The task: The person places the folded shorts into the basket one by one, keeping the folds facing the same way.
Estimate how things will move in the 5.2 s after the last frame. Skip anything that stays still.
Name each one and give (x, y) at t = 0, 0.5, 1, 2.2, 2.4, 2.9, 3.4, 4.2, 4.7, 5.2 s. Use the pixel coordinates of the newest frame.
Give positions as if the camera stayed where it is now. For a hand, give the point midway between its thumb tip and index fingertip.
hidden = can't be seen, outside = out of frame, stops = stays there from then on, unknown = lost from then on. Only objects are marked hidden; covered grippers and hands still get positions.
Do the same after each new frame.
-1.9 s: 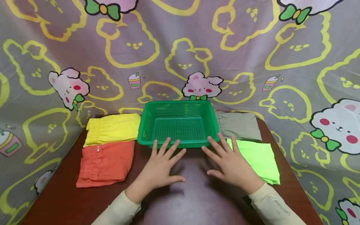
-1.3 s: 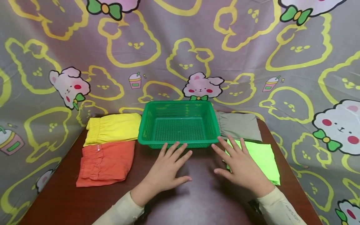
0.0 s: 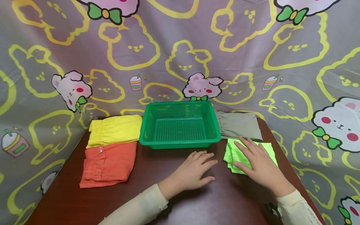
neon green folded shorts: (251, 159) (251, 159) (251, 159) (251, 160) (252, 160) (250, 160) (249, 160) (242, 165) (236, 167) (231, 169)
left hand: (216, 170) (225, 169) (237, 169) (243, 162) (243, 163) (242, 164) (240, 166) (231, 172) (226, 175) (221, 178)
right hand: (235, 153) (239, 150) (243, 151) (256, 156) (256, 158) (253, 160) (253, 160) (244, 166) (240, 168) (235, 170)

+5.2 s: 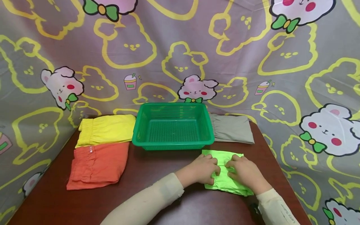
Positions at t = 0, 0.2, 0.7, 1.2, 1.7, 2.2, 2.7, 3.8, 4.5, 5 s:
neon green folded shorts: (224, 171) (222, 172) (217, 172) (210, 173) (202, 172) (195, 171) (190, 171) (180, 171) stops
left hand: (214, 180) (213, 181) (208, 182) (200, 182) (192, 181) (185, 180) (179, 180) (169, 181) (170, 180) (167, 169)
right hand: (228, 171) (226, 172) (221, 171) (214, 172) (208, 171) (201, 170) (195, 170) (186, 172) (185, 169) (188, 169)

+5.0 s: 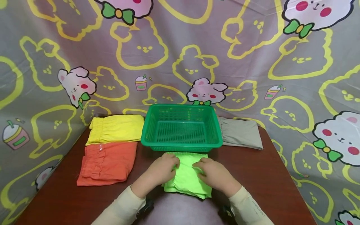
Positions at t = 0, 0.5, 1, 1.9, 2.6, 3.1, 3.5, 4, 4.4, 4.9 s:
left hand: (174, 170) (171, 161) (171, 160) (171, 170) (172, 172) (174, 162) (175, 162) (175, 161) (175, 161) (177, 163)
right hand: (196, 171) (207, 164) (208, 173) (206, 172) (207, 174) (208, 173) (207, 169) stops

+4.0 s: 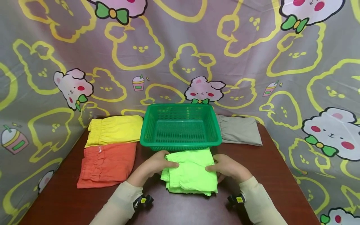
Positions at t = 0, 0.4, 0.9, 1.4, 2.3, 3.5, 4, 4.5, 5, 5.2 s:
neon green folded shorts: (191, 171) (192, 171) (193, 171) (193, 170) (191, 159) (186, 138) (185, 131) (184, 125) (182, 122) (181, 121)
left hand: (174, 161) (174, 160) (176, 163) (176, 161) (173, 149) (167, 127) (168, 121) (168, 115) stops
right hand: (207, 168) (207, 168) (209, 168) (210, 166) (210, 156) (206, 134) (206, 128) (203, 121) (200, 116) (199, 116)

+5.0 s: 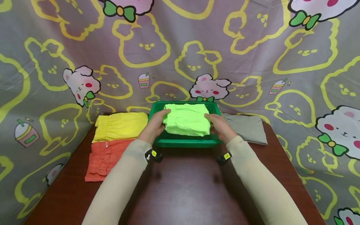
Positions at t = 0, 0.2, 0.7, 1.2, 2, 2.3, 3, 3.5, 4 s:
neon green folded shorts: (187, 119) (186, 119) (185, 119) (185, 122) (185, 126) stops
left hand: (170, 109) (171, 111) (170, 113) (170, 116) (170, 123) (167, 122) (166, 124) (168, 126) (166, 124)
right hand: (205, 114) (204, 114) (200, 115) (200, 117) (200, 121) (199, 123) (200, 125) stops

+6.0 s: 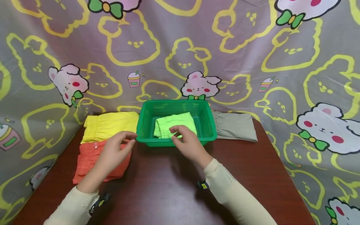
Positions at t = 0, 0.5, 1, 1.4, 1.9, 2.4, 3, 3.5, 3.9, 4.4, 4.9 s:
orange folded shorts: (103, 161) (103, 161) (103, 161) (103, 161) (103, 161) (106, 161) (106, 161) (105, 161) (106, 162) (109, 162) (111, 163)
left hand: (134, 139) (119, 148) (110, 155) (103, 158) (105, 164) (106, 165) (107, 165) (106, 166) (107, 165) (109, 166) (111, 166)
right hand: (170, 134) (162, 142) (151, 152) (141, 159) (131, 161) (119, 164) (117, 169) (114, 167) (114, 166) (115, 165) (117, 166)

